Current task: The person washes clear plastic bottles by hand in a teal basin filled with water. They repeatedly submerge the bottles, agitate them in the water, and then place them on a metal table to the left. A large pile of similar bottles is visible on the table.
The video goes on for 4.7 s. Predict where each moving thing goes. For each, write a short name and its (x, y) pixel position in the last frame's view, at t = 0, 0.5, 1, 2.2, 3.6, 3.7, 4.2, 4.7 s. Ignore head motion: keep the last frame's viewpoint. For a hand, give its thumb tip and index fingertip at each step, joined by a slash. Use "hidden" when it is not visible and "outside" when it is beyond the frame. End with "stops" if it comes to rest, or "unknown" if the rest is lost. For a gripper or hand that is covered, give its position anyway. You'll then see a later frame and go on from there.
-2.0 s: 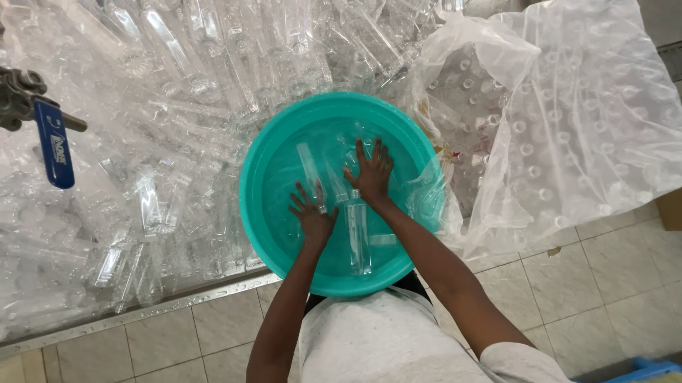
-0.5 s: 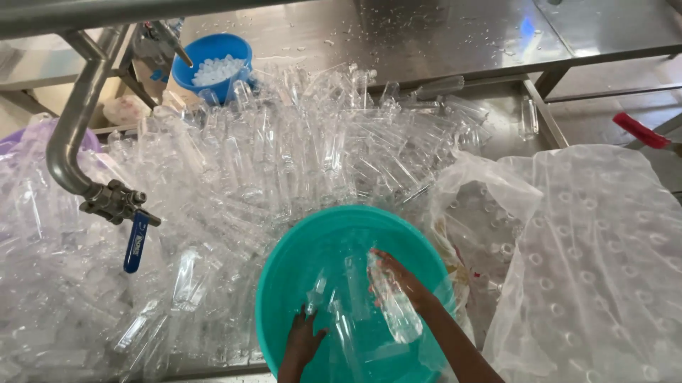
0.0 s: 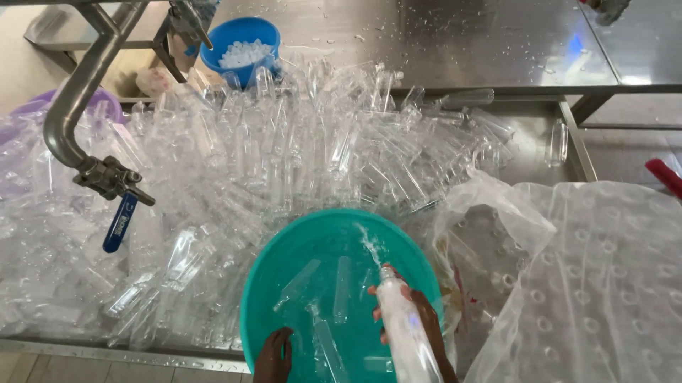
clear plastic bottle: (406, 332) (397, 361) outside (311, 289) hidden hidden hidden hidden
clear plastic bottle: (342, 288) (342, 288) hidden (367, 307) (421, 352) (405, 338) (347, 357) (260, 318)
left hand: (291, 338)/(294, 327) (298, 319)/(302, 308) (353, 269)/(364, 268) (295, 279)/(335, 289) (355, 103)/(349, 78) (356, 115)/(353, 92) (354, 376)/(360, 329) (276, 337)/(253, 293)
right hand: (401, 281)/(384, 266) (390, 294)/(374, 280) (361, 310)/(345, 302) (368, 275)/(362, 263) (420, 308)/(400, 287) (414, 300)/(396, 284) (358, 308)/(338, 313) (362, 284)/(376, 261)

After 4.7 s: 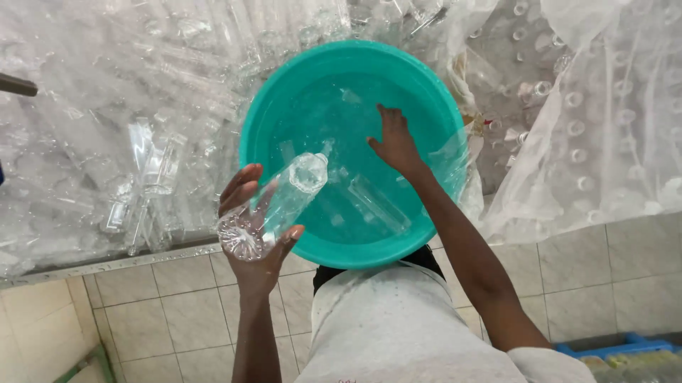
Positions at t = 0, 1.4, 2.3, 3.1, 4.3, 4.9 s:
clear plastic bottle: hidden (431, 180) (392, 193) (402, 240) (299, 201) (379, 177)
left hand: (302, 224)/(255, 184) outside (308, 216)/(297, 200) (309, 213)/(304, 200) (273, 196)/(313, 195) (366, 185)/(359, 160)
right hand: (368, 136)/(380, 105) (434, 132)/(415, 121) (390, 160)/(377, 152) (383, 173)/(361, 172) (370, 203)/(359, 171) (392, 155)/(387, 130)

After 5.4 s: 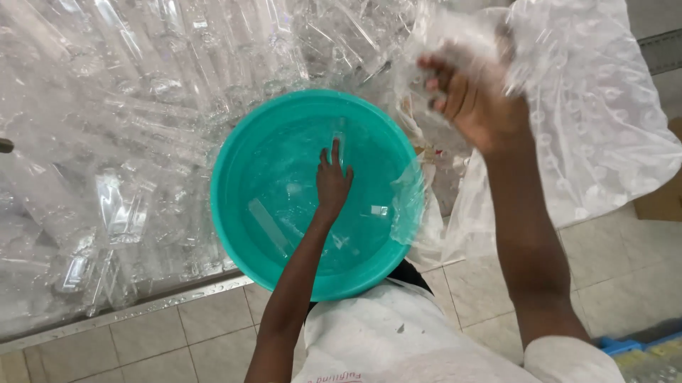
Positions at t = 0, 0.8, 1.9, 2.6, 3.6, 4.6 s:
clear plastic bottle: hidden hidden (353, 215) (384, 214) (382, 226) (386, 238)
left hand: (350, 165)/(335, 140) (318, 172)/(312, 144) (315, 180)/(300, 154) (312, 179)/(296, 154) (307, 181)/(285, 158) (304, 178)/(284, 152)
right hand: (490, 40)/(446, 55) (329, 171)/(360, 177) (344, 176)/(347, 154) (379, 175)/(364, 166) (374, 190)/(353, 177) (373, 198)/(354, 185)

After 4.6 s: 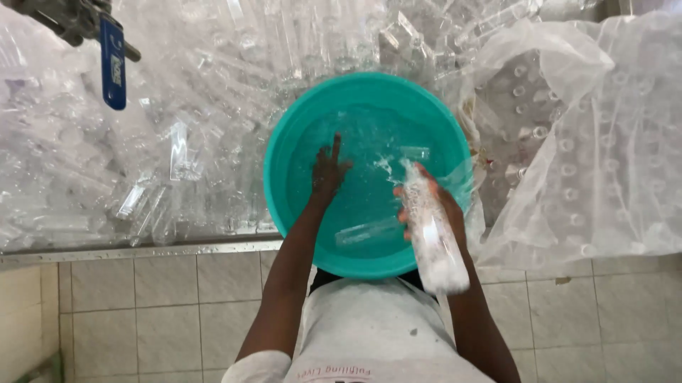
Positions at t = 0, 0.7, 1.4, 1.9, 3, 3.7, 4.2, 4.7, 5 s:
clear plastic bottle: (432, 231) (383, 217) (363, 200) (391, 164) hidden hidden hidden hidden hidden
clear plastic bottle: hidden hidden hidden (408, 168) (458, 190) (410, 202) (371, 230) (368, 245) (373, 247)
left hand: (351, 165)/(338, 136) (351, 183)/(343, 168) (346, 183)/(386, 191) (376, 146)/(427, 155) outside (313, 207)/(316, 197) (325, 156)/(338, 152) (350, 148)/(362, 145) (360, 151)/(371, 148)
right hand: (427, 188)/(408, 174) (389, 175)/(386, 165) (364, 143)/(353, 120) (383, 129)/(380, 131) (462, 143)/(438, 141) (407, 157)/(394, 156) (370, 180)/(355, 181) (367, 190)/(350, 189) (368, 188)/(353, 192)

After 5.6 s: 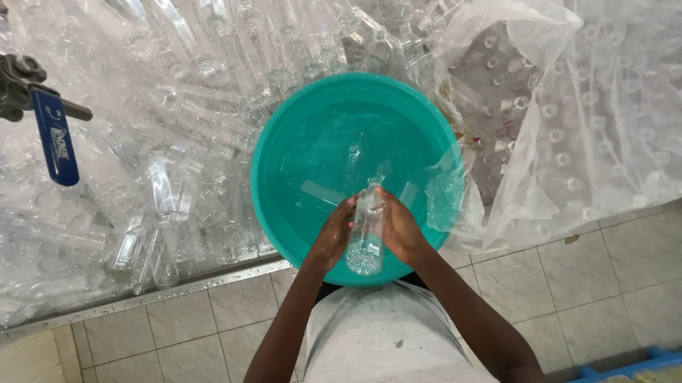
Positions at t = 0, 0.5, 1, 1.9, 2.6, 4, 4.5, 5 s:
clear plastic bottle: (367, 231) (361, 239) (336, 238) hidden outside hidden hidden hidden
clear plastic bottle: (353, 165) (353, 165) (353, 163) (399, 195) (431, 193) (361, 230) (345, 233) (343, 242)
left hand: (350, 199)/(364, 192) (335, 235)/(340, 222) (316, 223)/(353, 212) outside (337, 157)/(338, 149) (317, 237)/(319, 231) (316, 234)/(334, 225) (325, 236)/(360, 234)
right hand: (376, 186)/(363, 184) (352, 189)/(351, 180) (337, 161)/(363, 140) (404, 149)/(389, 159) (426, 144)/(409, 138) (355, 194)/(347, 187) (354, 196)/(349, 197) (390, 188)/(406, 163)

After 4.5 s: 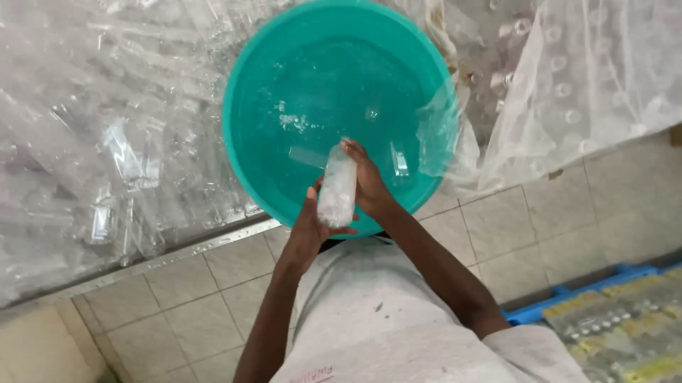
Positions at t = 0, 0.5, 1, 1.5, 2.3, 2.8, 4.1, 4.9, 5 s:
clear plastic bottle: (338, 187) (336, 198) (340, 183) (343, 174) (330, 158) outside hidden hidden hidden
clear plastic bottle: (399, 160) (402, 143) (398, 155) (436, 168) (427, 178) (428, 164) (358, 124) hidden hidden
left hand: (307, 191)/(325, 180) (316, 193)/(354, 187) (310, 175)/(365, 166) (313, 158)/(365, 148) (303, 149)/(342, 144) outside (379, 144)/(347, 93) (262, 21)/outside (291, 110)/(271, 92)
right hand: (343, 147)/(337, 148) (380, 136)/(395, 106) (386, 120)/(384, 107) (416, 107)/(385, 115) (406, 120)/(385, 122) (417, 118)/(393, 119) (402, 108)/(382, 131) (416, 113)/(408, 110) (389, 112)/(391, 99)

